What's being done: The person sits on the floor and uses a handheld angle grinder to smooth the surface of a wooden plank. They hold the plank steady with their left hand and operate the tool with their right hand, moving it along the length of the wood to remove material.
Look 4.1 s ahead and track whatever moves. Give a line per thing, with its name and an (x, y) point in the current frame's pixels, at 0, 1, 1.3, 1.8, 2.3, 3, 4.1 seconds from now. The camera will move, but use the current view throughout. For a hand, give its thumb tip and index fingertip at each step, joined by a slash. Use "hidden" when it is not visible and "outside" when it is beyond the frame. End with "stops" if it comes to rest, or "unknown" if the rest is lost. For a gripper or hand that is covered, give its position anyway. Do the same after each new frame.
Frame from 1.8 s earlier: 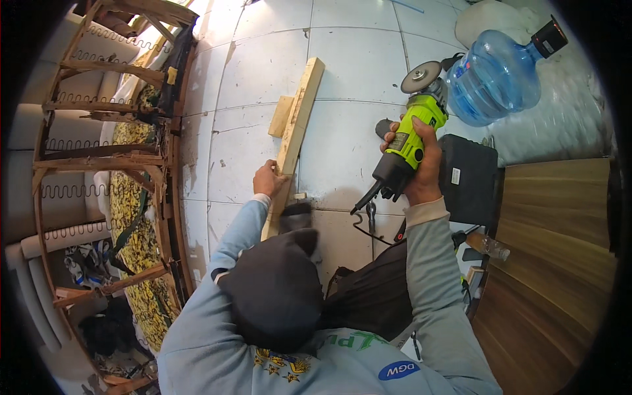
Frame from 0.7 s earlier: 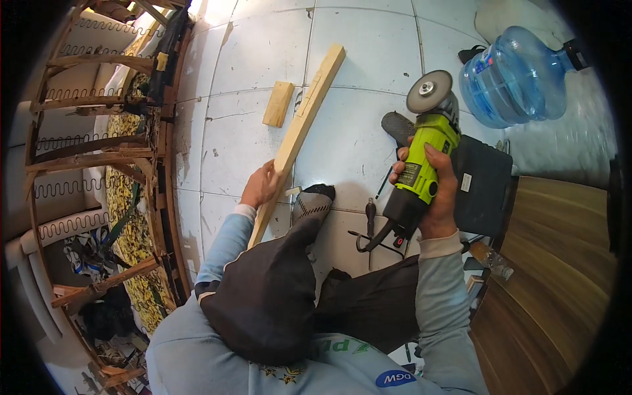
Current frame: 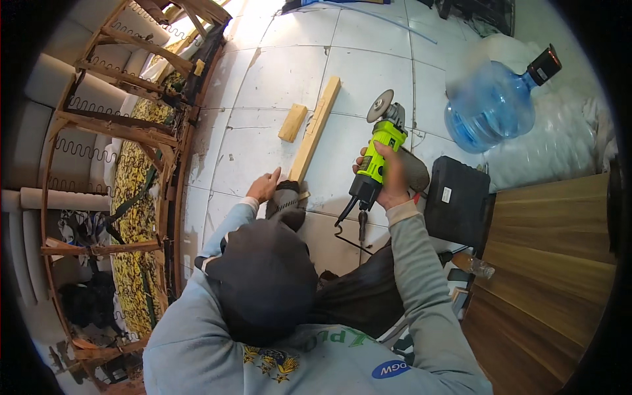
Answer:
lime green angle grinder: (380, 150) (330, 137) stops
left hand: (283, 171)/(274, 176) (327, 156)/(323, 160) (326, 156)/(317, 152) (323, 149)/(319, 153) stops
right hand: (378, 142)/(370, 144) (322, 135)/(323, 141) stops

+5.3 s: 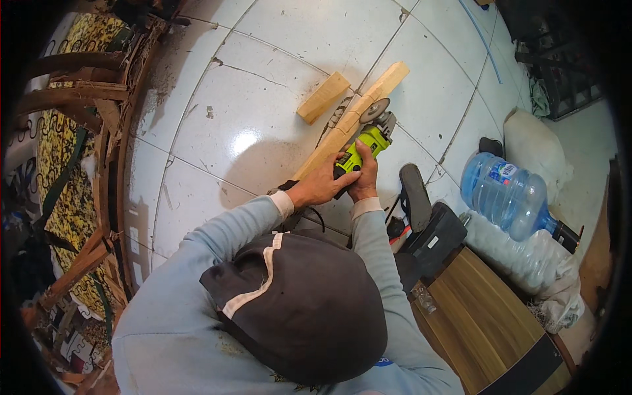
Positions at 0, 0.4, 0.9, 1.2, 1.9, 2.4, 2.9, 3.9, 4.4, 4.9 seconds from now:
lime green angle grinder: (365, 147) (363, 149) (363, 151) (361, 152) (357, 154) (357, 156) (355, 159) (351, 164) (368, 168) (374, 152)
left hand: (356, 175)/(343, 156) (353, 178)/(339, 155) (354, 180)/(340, 158) (352, 182)/(337, 158) (347, 185)/(333, 161) (345, 186)/(336, 165) (344, 190)/(333, 167) (340, 194)/(326, 172) (352, 214)/(341, 167) (368, 182)/(356, 153)
right hand: (359, 142)/(354, 142) (356, 144)/(352, 143) (358, 145)/(352, 146) (354, 147)/(350, 145) (350, 149)/(347, 149) (349, 153)/(346, 153) (346, 155)/(344, 156) (343, 160)/(341, 161) (368, 173)/(355, 157) (368, 152)/(359, 151)

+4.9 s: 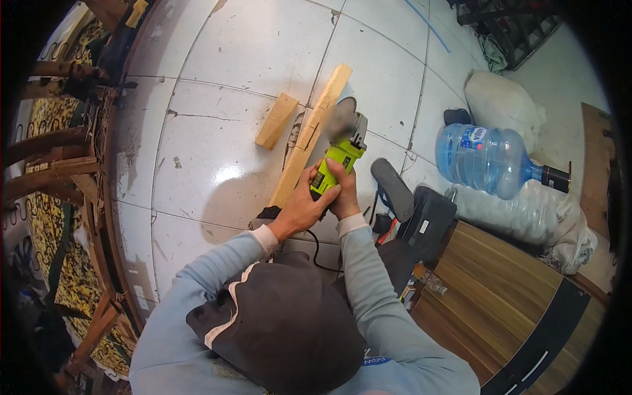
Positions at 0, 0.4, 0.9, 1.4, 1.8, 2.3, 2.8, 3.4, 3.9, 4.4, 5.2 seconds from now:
lime green angle grinder: (337, 159) (337, 146) (333, 149) (332, 150) (331, 152) (330, 154) (327, 156) (324, 161) (324, 162) stops
left hand: (337, 190)/(320, 164) (336, 171)/(315, 159) (331, 174)/(314, 164) (331, 174)/(314, 168) (328, 177)/(313, 166) (328, 180)/(311, 168) (325, 183)/(310, 174) (327, 186)/(309, 179) (325, 185)/(309, 183) stops
right hand: (330, 161)/(323, 162) (331, 145)/(324, 148) (326, 147)/(322, 149) (324, 149)/(322, 150) (322, 151)/(319, 152) (321, 154)/(318, 155) (318, 157)/(314, 159) (317, 161)/(312, 162) stops

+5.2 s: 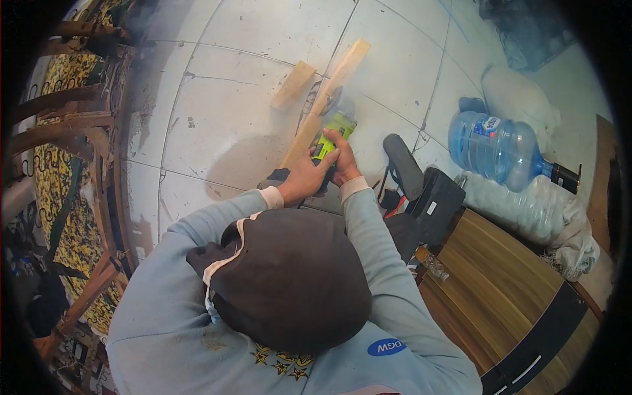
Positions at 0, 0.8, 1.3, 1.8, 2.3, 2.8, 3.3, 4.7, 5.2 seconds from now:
lime green angle grinder: (334, 133) (332, 137) (343, 137) (352, 118) (349, 118) (348, 117) (344, 119) (335, 132) (333, 134)
left hand: (336, 153)/(318, 152) (338, 153)/(318, 156) (340, 166)/(316, 147) (352, 145)/(330, 134) (349, 143)/(328, 136) (348, 142)/(327, 132) (343, 144)/(323, 130) (336, 154)/(320, 151) (333, 157)/(319, 151)
right hand: (326, 130)/(322, 133) (327, 132)/(322, 134) (336, 135)/(329, 135) (347, 118)/(340, 120) (343, 117)/(338, 118) (342, 116)/(336, 118) (337, 117)/(332, 121) (328, 129)/(323, 133) (325, 133)/(320, 136)

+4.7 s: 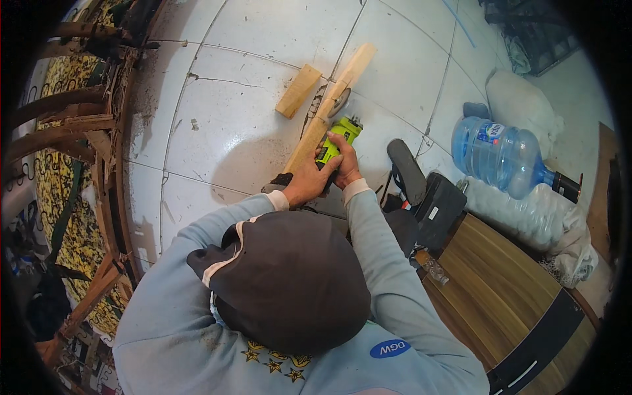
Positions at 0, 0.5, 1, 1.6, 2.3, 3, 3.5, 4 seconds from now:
left hand: (340, 159)/(323, 154) (336, 162)/(322, 155) (332, 161)/(315, 151) (345, 153)/(329, 145) (349, 150)/(333, 151) (348, 148)/(329, 143) stops

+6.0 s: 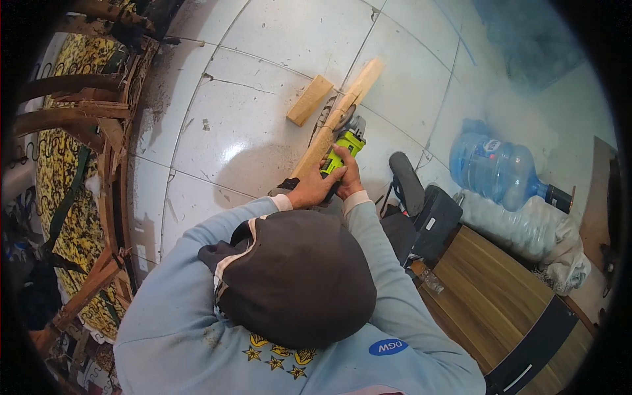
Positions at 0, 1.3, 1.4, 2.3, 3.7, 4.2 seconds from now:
lime green angle grinder: (344, 148) (353, 138) (354, 136) (348, 139) (434, 195) (448, 237)
left hand: (342, 171)/(324, 160) (361, 150)/(351, 163) (362, 149)/(352, 165) (354, 153)/(341, 171) (383, 223)/(376, 211) (379, 216)/(369, 197)
right hand: (337, 145)/(332, 149) (346, 132)/(341, 136) (346, 131)/(341, 135) (339, 136)/(333, 140) (442, 181)/(432, 176) (460, 230)/(453, 218)

